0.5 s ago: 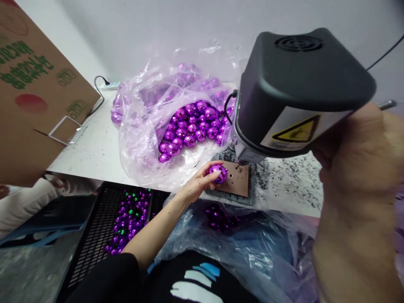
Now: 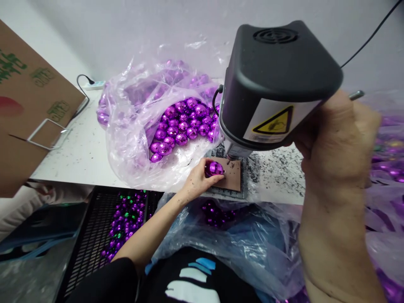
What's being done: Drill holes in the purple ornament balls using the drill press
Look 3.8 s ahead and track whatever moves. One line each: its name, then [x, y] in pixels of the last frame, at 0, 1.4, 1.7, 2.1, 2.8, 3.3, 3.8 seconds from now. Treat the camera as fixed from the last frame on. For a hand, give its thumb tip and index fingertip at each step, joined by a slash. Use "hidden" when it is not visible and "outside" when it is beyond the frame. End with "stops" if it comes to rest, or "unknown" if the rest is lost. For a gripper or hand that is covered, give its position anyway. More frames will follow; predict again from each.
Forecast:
purple ornament ball: [215, 170] [121, 201] hidden hidden hidden hidden hidden
purple ornament ball: [165, 148] [165, 148] [164, 149] [177, 157] [214, 165] [225, 170] [228, 169]
drill press feed lever: [353, 97] hidden hidden hidden [353, 101] [355, 99] [333, 159]
left hand: [223, 175]/[215, 162] [136, 203]/[125, 184] [165, 155]/[161, 146] [181, 162]/[178, 154] [218, 166]/[216, 160] [230, 175]/[226, 161] [233, 174]/[228, 163]

